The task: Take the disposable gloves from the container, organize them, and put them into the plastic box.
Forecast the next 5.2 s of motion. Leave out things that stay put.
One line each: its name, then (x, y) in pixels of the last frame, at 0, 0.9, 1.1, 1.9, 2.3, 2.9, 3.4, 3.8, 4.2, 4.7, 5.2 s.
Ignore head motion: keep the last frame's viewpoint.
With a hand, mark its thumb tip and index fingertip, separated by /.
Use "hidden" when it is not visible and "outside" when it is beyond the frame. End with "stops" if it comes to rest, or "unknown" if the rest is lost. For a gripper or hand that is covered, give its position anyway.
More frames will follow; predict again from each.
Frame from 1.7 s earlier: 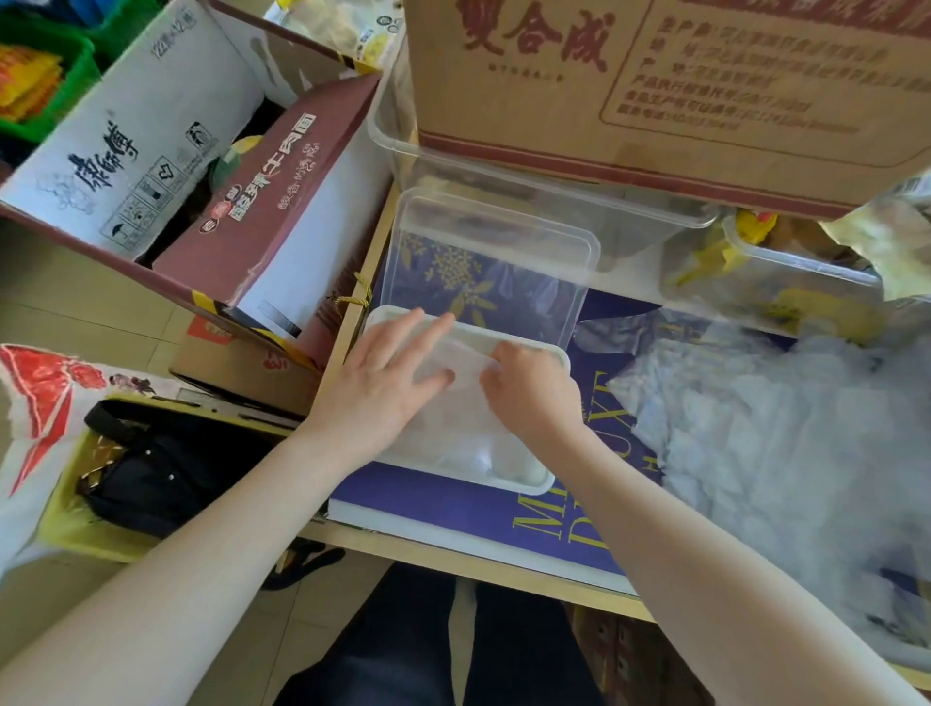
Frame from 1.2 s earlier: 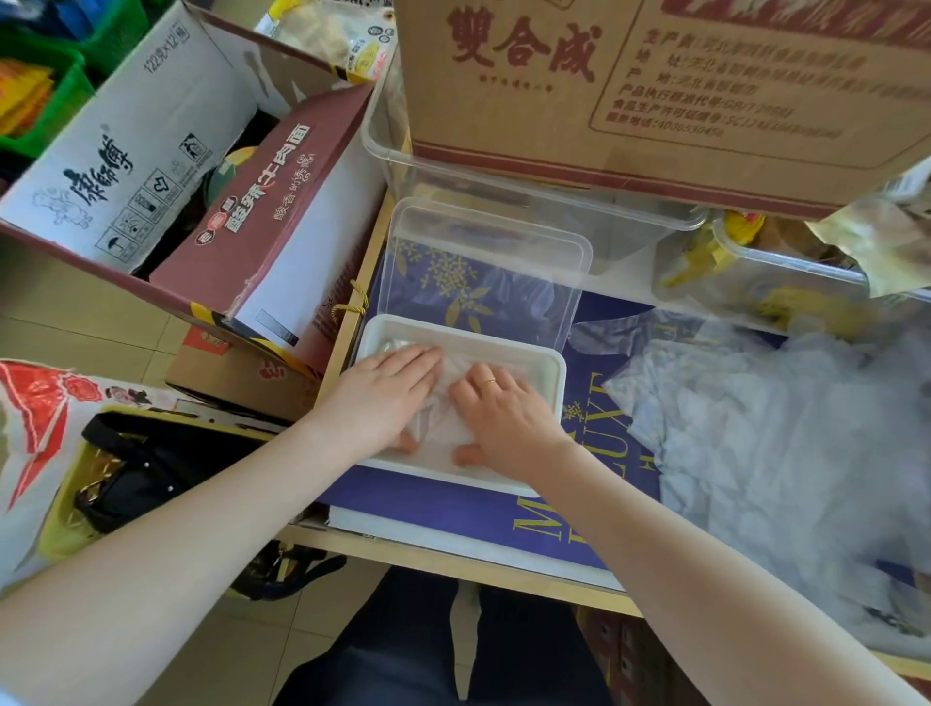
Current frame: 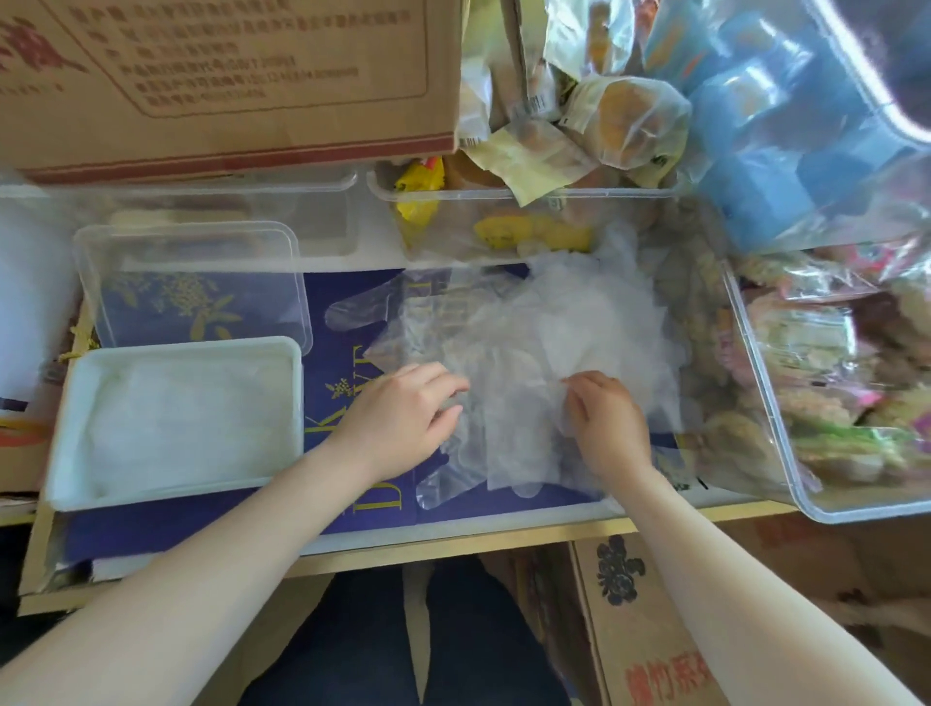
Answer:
bunch of clear disposable gloves: (516, 408) (518, 335) (517, 339) (438, 387) (401, 346) (414, 329) (522, 375) (514, 348) (482, 361) (494, 348) (542, 391)
clear disposable glove: hidden hidden hidden hidden (526, 378) (600, 365) hidden hidden hidden hidden hidden
left hand: (464, 402)/(464, 390) (431, 294)/(455, 312) (420, 318)/(435, 324) (395, 310)/(409, 333) (375, 286)/(406, 308) (369, 267)/(412, 274) (477, 254)/(507, 310) (455, 289)/(478, 288) (533, 315)/(542, 336) (389, 252)/(436, 272) (540, 311)/(584, 323)
right hand: (571, 390)/(564, 379) (596, 357)/(596, 355) (603, 327)/(622, 344) (525, 373)/(529, 359) (558, 389)/(574, 340) (663, 318)/(606, 309) (588, 311)/(596, 325) (600, 351)/(620, 342) (540, 302)/(561, 209) (696, 250)/(700, 273) (542, 334)/(563, 363)

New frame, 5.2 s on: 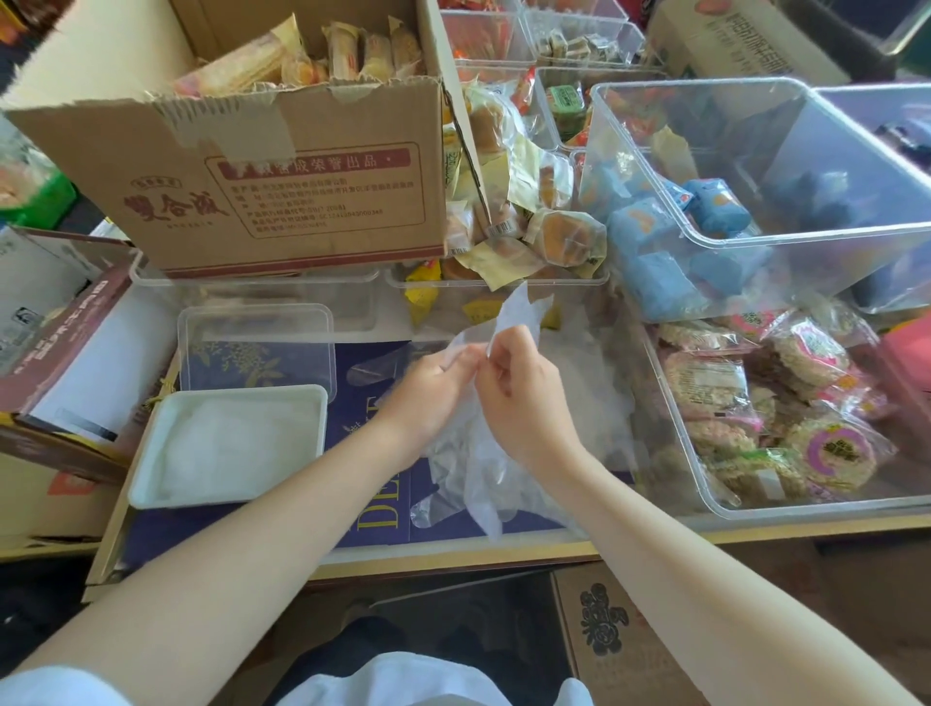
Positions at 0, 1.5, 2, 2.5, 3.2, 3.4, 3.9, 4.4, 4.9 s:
bunch of clear disposable gloves: (487, 393) (520, 389) (514, 367) (485, 400) (460, 372) (445, 381) (423, 387) (415, 416) (386, 430)
left hand: (483, 341)/(513, 350) (439, 390)/(451, 402) (437, 390)/(441, 396) (409, 342)/(454, 417) (443, 354)/(461, 343) (441, 360)/(465, 367) (403, 355)/(421, 360) (387, 387)/(401, 383) (349, 377)/(348, 396)
right hand: (488, 358)/(495, 370) (571, 316)/(571, 330) (585, 298)/(581, 306) (528, 359)/(523, 358) (482, 334)/(474, 383) (431, 351)/(433, 387) (461, 345)/(484, 325) (455, 373)/(460, 390) (518, 417)/(522, 395)

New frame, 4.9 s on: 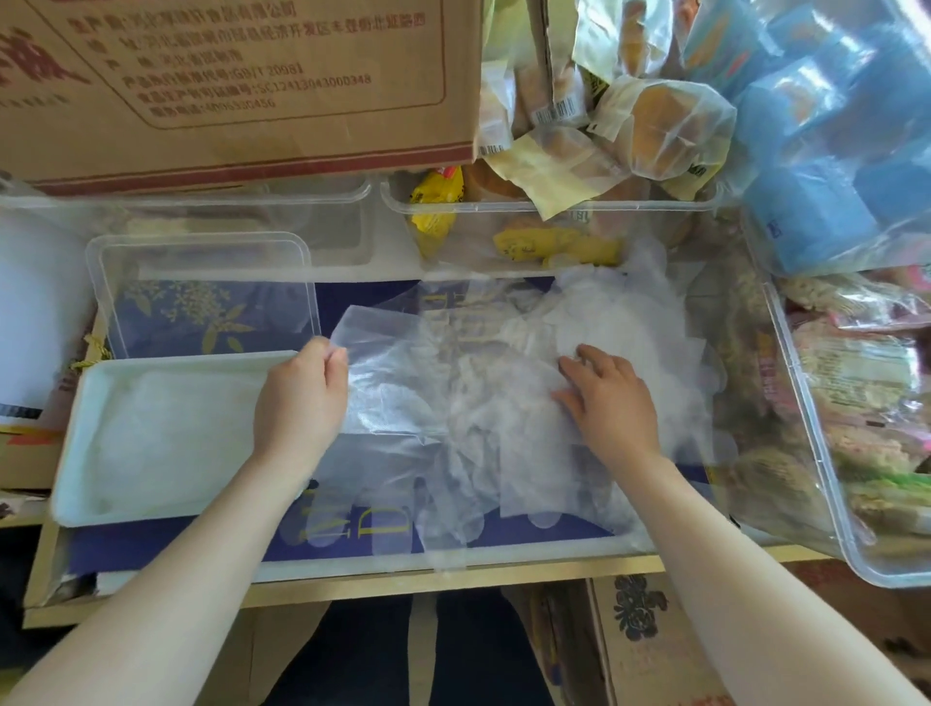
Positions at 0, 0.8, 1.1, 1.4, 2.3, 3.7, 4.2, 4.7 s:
bunch of clear disposable gloves: (390, 415) (394, 396) (386, 395) (382, 389) (383, 348) (436, 383) (477, 430) (481, 441)
left hand: (336, 345)/(337, 368) (343, 338)/(360, 352) (338, 338)/(354, 351) (339, 330)/(355, 340) (356, 300)/(403, 288) (371, 412)/(396, 407) (403, 417)/(403, 409) (384, 414)/(394, 428)
right hand: (560, 388)/(565, 356) (610, 380)/(595, 386) (531, 443)/(546, 389) (539, 479)/(530, 441) (411, 276)/(394, 301) (510, 303)/(501, 310) (530, 381)/(544, 380) (540, 412)/(534, 363)

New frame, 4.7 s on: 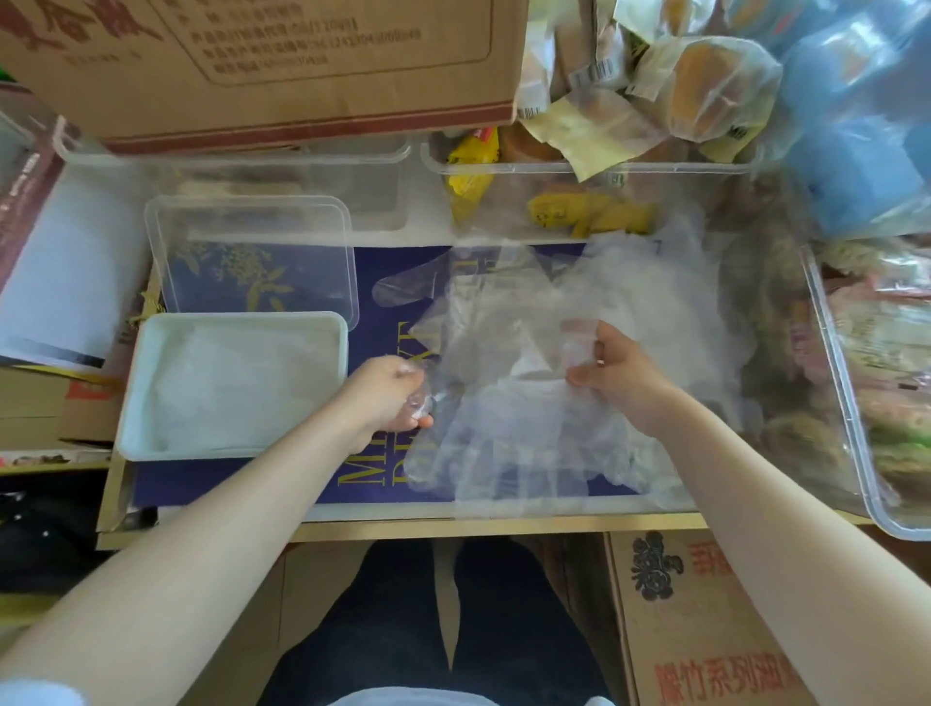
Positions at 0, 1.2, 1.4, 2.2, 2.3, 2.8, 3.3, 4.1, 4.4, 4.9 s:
bunch of clear disposable gloves: (509, 400) (500, 366) (506, 369) (512, 361) (514, 349) (489, 319) (418, 273) (415, 261) (436, 312) (442, 314)
left hand: (418, 372)/(427, 384) (417, 332)/(424, 340) (426, 360)/(426, 371) (440, 345)/(426, 351) (459, 317)/(442, 283) (466, 296)/(465, 301) (362, 215)/(392, 251) (363, 219)/(390, 247) (377, 307)/(425, 312) (378, 317)/(403, 307)
right hand: (567, 375)/(563, 329) (575, 332)/(583, 337) (592, 333)/(592, 342) (585, 333)/(587, 337) (580, 327)/(580, 327) (560, 288)/(579, 301) (632, 303)/(629, 311) (480, 238)/(476, 259) (514, 259)/(521, 269) (535, 280)/(513, 272)

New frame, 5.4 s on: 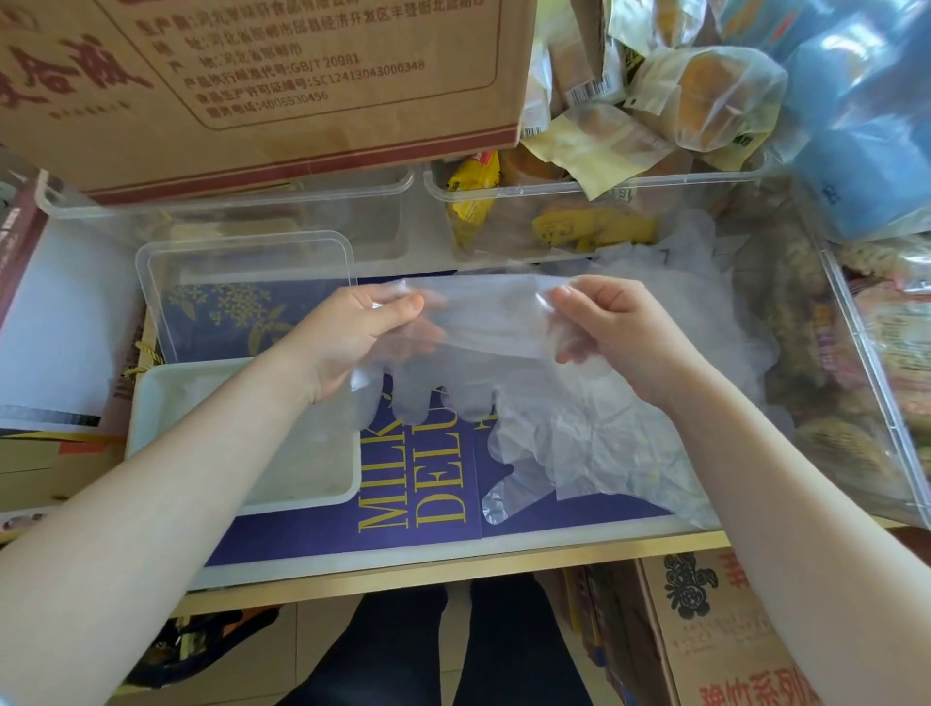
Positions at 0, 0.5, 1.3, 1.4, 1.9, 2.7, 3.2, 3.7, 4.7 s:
bunch of clear disposable gloves: (465, 342) (458, 342) (443, 343) (443, 342) (429, 327) (447, 343) (425, 351) (430, 336) (436, 368)
left hand: (424, 300)/(447, 303) (411, 305)/(421, 262) (405, 308)/(409, 253) (403, 304)/(403, 247) (380, 294)/(383, 239) (398, 311)/(401, 254) (389, 321)/(401, 281) (376, 306)/(386, 263) (394, 304)/(408, 311)
right hand: (555, 292)/(544, 314) (566, 285)/(577, 274) (527, 336)/(542, 314) (531, 338)/(549, 319) (514, 349)/(505, 338) (550, 294)/(544, 300) (522, 339)/(511, 314) (525, 366)/(531, 369) (505, 393)/(497, 349)

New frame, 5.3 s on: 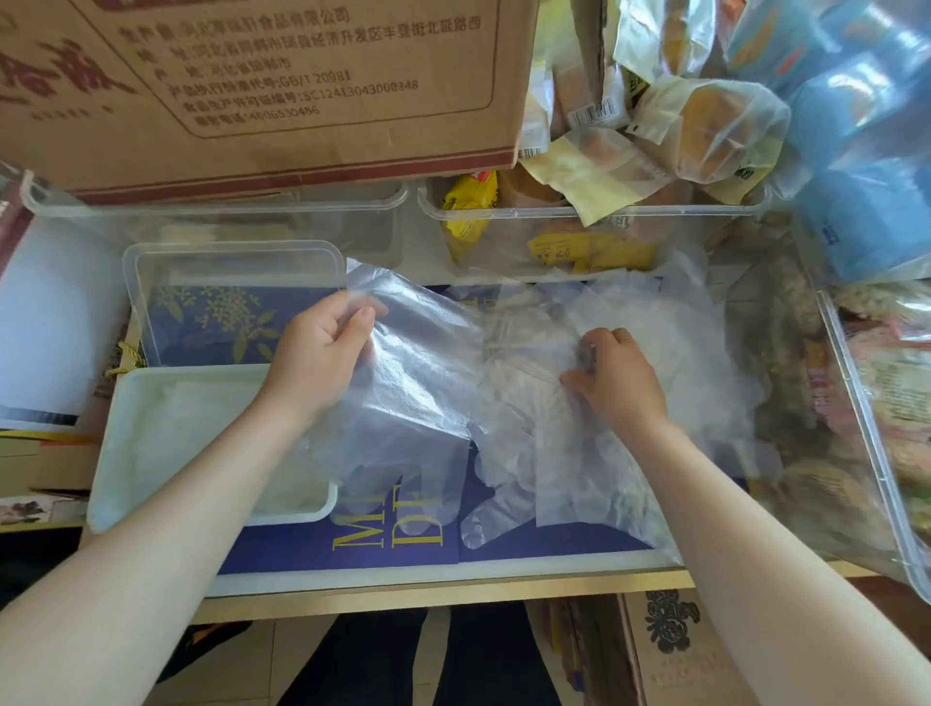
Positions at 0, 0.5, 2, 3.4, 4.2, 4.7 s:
bunch of clear disposable gloves: (404, 386) (388, 376) (430, 399) (475, 442) (420, 413) (402, 398)
clear disposable glove: (567, 422) (537, 381) hidden hidden hidden hidden
clear disposable glove: hidden hidden hidden hidden (578, 432) (587, 401)
left hand: (366, 306)/(389, 311) (348, 289)/(372, 297) (444, 489)/(467, 367) (427, 409)/(442, 413) (359, 348)/(367, 360) (354, 327)/(351, 340)
right hand: (565, 369)/(586, 345) (576, 377)/(606, 379) (484, 345)/(437, 417) (542, 407)/(548, 413) (574, 420)/(598, 365) (617, 356)/(613, 372)

